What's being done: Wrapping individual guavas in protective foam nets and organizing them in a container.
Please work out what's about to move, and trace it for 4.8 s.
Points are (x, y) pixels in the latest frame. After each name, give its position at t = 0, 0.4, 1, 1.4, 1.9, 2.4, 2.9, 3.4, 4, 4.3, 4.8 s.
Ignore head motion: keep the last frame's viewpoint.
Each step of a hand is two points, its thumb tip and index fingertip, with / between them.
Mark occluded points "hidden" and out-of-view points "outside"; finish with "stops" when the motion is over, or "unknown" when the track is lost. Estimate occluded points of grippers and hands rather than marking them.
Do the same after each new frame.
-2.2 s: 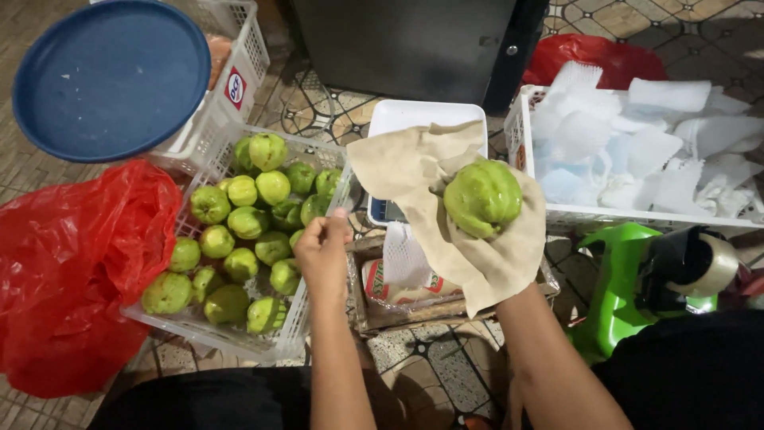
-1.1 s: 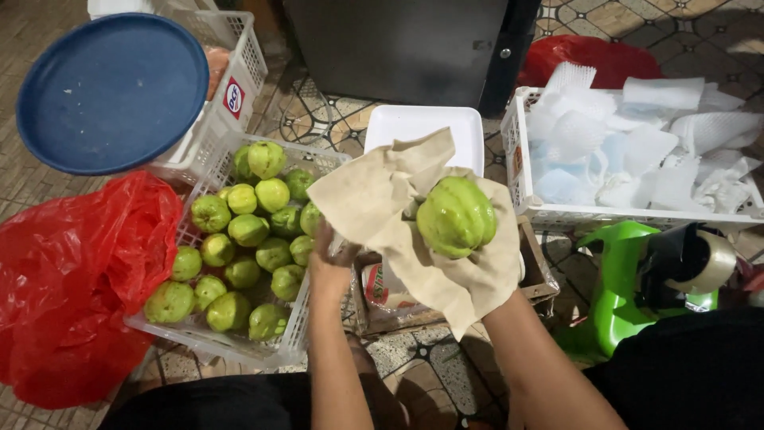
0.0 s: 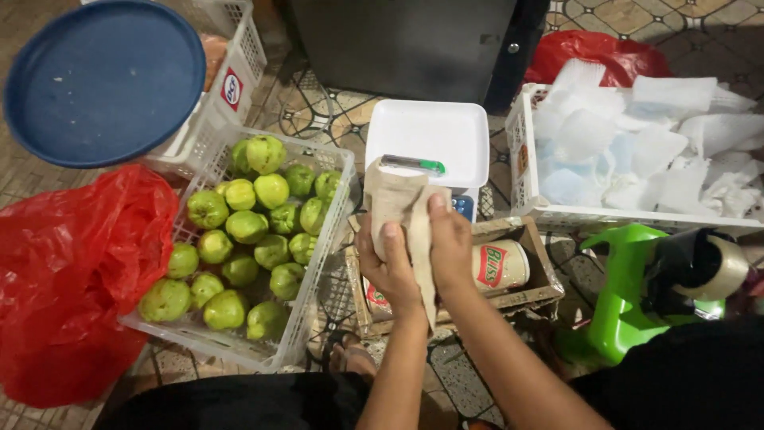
large green guava: (433, 226) (423, 226) (424, 214) (421, 230) (458, 229) (440, 243) (416, 225) (408, 225) (464, 253) (417, 225) (445, 239)
beige cloth: (408, 225) (386, 220) (464, 193) (431, 212) (453, 228) (414, 234) (439, 204) (419, 186) (428, 212) (425, 186) (460, 210)
left hand: (402, 221)/(386, 208) (359, 202)/(360, 204) (429, 224)/(397, 195) (453, 267)/(412, 201) (469, 233)/(436, 210) (458, 249)/(438, 211) (443, 246)/(411, 204) (441, 230)/(408, 192) (479, 299)/(453, 212) (443, 229)/(411, 198) (445, 233)/(435, 221)
right hand: (431, 197)/(413, 220) (436, 184)/(420, 196) (504, 166)/(488, 182) (418, 186)/(411, 192) (447, 178)/(450, 196) (444, 189)/(441, 203) (438, 195)/(424, 182) (430, 207)/(411, 181) (470, 200)/(458, 195) (450, 193)/(441, 172) (464, 182)/(459, 190)

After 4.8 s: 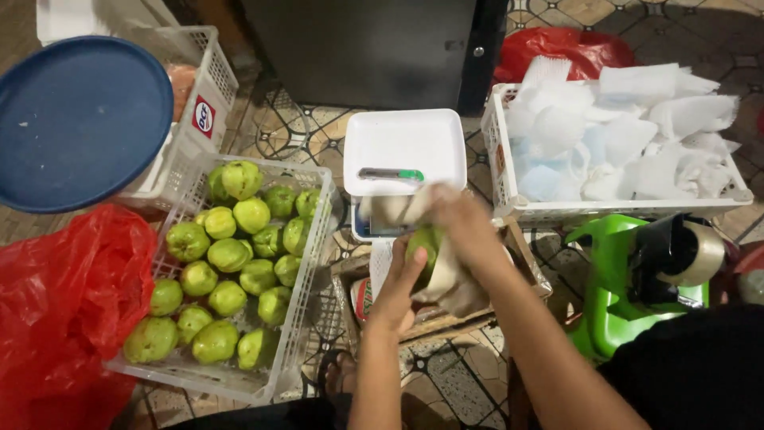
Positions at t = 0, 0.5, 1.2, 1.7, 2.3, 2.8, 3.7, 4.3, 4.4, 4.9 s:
large green guava: (423, 252) (428, 241) (330, 227) (355, 228) (463, 276) (436, 276) (440, 231) (428, 242) (425, 242) (426, 255)
beige cloth: (427, 227) (421, 189) (404, 164) stops
white foam net sleeve: (382, 265) (382, 265) (382, 265) (339, 184) (384, 238) (365, 222) (477, 238) (438, 250) (435, 253) (432, 263)
left hand: (420, 247)/(412, 234) (444, 284)/(408, 219) (331, 243)/(302, 216) (387, 242)/(324, 210) (414, 268)/(391, 228) (391, 256)/(389, 241) (370, 292)/(390, 274) (373, 249)/(379, 246) (363, 240)/(370, 240) (364, 238)/(388, 240)
right hand: (433, 195)/(431, 201) (444, 187)/(443, 194) (399, 231)/(399, 224) (391, 197)/(385, 198) (507, 248)/(412, 225) (455, 256)/(422, 218) (462, 238)/(443, 191) (466, 228)/(423, 209) (465, 227)/(420, 210) (466, 214)/(417, 208)

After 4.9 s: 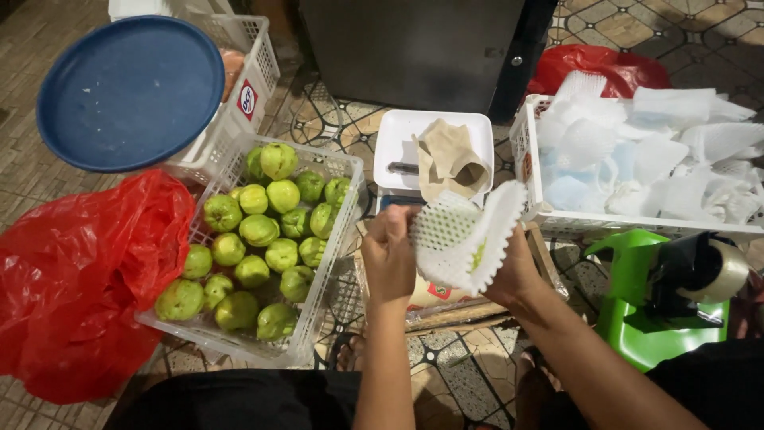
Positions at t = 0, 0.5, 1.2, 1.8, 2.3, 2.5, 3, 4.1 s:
large green guava: (456, 236) (461, 242) (441, 203) (489, 190) (463, 201) (444, 214) (465, 201) (460, 186)
white foam net sleeve: (467, 236) (457, 223) (429, 158) (483, 175) (449, 186) (436, 200) (462, 191) (463, 185)
left hand: (403, 209)/(424, 215) (407, 213)/(408, 221) (418, 214)/(392, 179) (460, 229)/(461, 217) (455, 239)/(409, 191) (452, 225)/(405, 175) (468, 230)/(453, 179) (458, 231)/(471, 212)
right hand: (500, 199)/(451, 192) (509, 200)/(459, 190) (440, 254)/(468, 180) (462, 230)/(510, 175) (467, 237)/(496, 160) (447, 256)/(474, 169) (456, 247)/(488, 162) (473, 219)/(490, 162)

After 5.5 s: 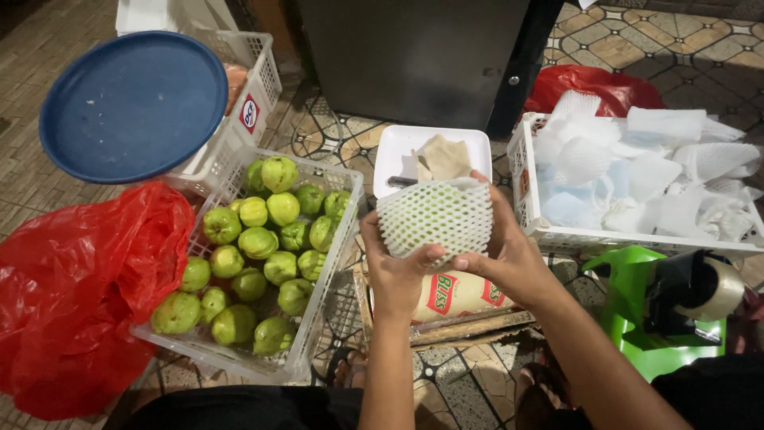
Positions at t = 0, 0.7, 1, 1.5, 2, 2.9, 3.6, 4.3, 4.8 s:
large green guava: (436, 222) (449, 229) (461, 238) (502, 251) (496, 253) (516, 252) (535, 299) (517, 284) (525, 272)
white foam net sleeve: (436, 222) (450, 228) (461, 238) (502, 251) (496, 253) (516, 252) (535, 299) (517, 284) (525, 272)
Bliss cling film roll: (454, 294) (454, 294) (454, 294) (454, 294) (454, 294) (454, 294) (454, 294) (444, 282) (437, 280)
left hand: (451, 253)/(392, 208) (458, 266)/(409, 205) (451, 261)/(416, 220) (483, 244)/(453, 227) (464, 239)/(451, 232) (399, 296)/(403, 290) (394, 256)/(397, 251) (386, 257)/(390, 250) (367, 249)/(370, 242)
right hand: (453, 267)/(475, 181) (483, 273)/(484, 185) (495, 284)/(505, 177) (513, 275)/(524, 208) (511, 262)/(506, 219) (562, 236)/(511, 222) (544, 309)/(509, 264) (528, 287)/(484, 266) (539, 267)/(494, 262)

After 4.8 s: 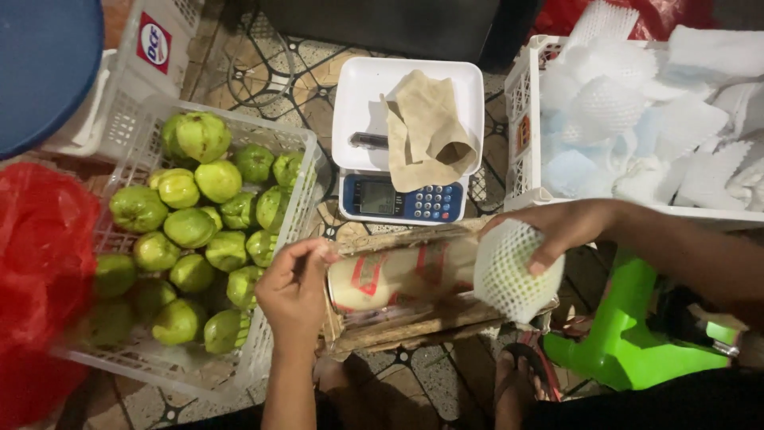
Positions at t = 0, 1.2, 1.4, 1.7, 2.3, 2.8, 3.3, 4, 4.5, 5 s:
large green guava: (518, 270) (540, 322) (539, 275) (497, 301) (433, 291) (438, 273) (427, 282) (437, 292) (435, 277) (438, 279)
white foam net sleeve: (518, 270) (540, 322) (539, 275) (497, 301) (433, 291) (438, 273) (427, 282) (437, 292) (435, 277) (438, 279)
Bliss cling film roll: (412, 274) (421, 293) (426, 286) (420, 294) (424, 291) (423, 285) stops
clear cling film sheet: hidden hidden hidden hidden (467, 276) (444, 314) (425, 319) (438, 293) (437, 280) (438, 279)
left hand: (319, 251)/(323, 242) (476, 281)/(479, 255) (465, 254)/(478, 246) (477, 222)/(479, 223) (492, 249)/(493, 253) (493, 364)/(484, 350) outside/(464, 413) (421, 262)/(405, 284) (425, 252)/(397, 270) (436, 285)/(392, 258)
right hand: (537, 273)/(480, 249) (580, 358)/(484, 286) (587, 295)/(504, 239) (537, 289)/(498, 286) (443, 277)/(436, 283) (533, 256)/(458, 256) (438, 265)/(432, 264) (437, 282)/(437, 268) (461, 310)/(440, 314) (504, 256)/(441, 263)

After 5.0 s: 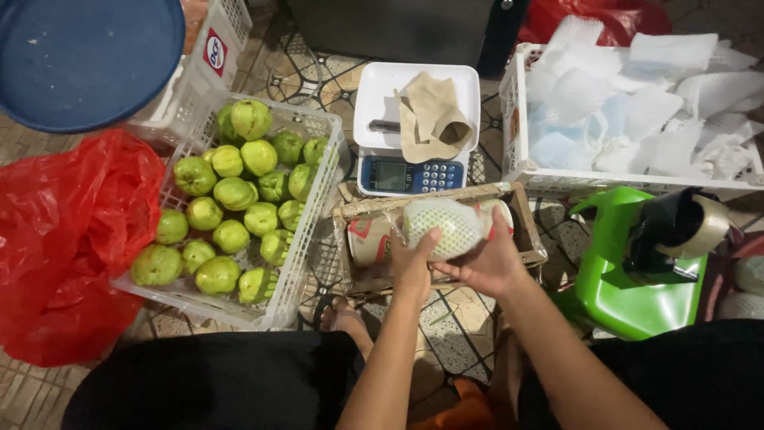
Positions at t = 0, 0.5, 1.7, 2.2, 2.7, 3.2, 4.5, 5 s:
large green guava: (443, 228) (449, 239) (460, 305) (460, 315) (457, 313) (449, 318) (462, 343) (486, 343)
beige cloth: (432, 117) (432, 117) (447, 88) (424, 109) stops
white foam net sleeve: (443, 228) (449, 239) (460, 305) (460, 315) (457, 313) (449, 318) (462, 343) (486, 343)
green utility knife: (386, 127) (386, 127) (386, 127) (396, 125) (432, 247) (414, 274) (425, 282) (435, 278)
clear cling film sheet: (443, 228) (449, 239) (454, 288) (454, 303) (445, 295) (440, 302) (470, 332) (494, 337)
left hand: (440, 227)/(403, 215) (441, 253)/(411, 237) (451, 302)/(439, 289) (449, 312)/(441, 303) (442, 293)/(432, 306) (440, 291)/(431, 308) (445, 333)/(440, 319) (472, 345)/(479, 311)
right hand: (498, 202)/(445, 218) (455, 227)/(454, 218) (433, 130)/(433, 108) (411, 141)/(413, 142) (472, 241)/(474, 237) (447, 266)/(438, 256) (448, 269)/(452, 266) (455, 270)/(457, 270)

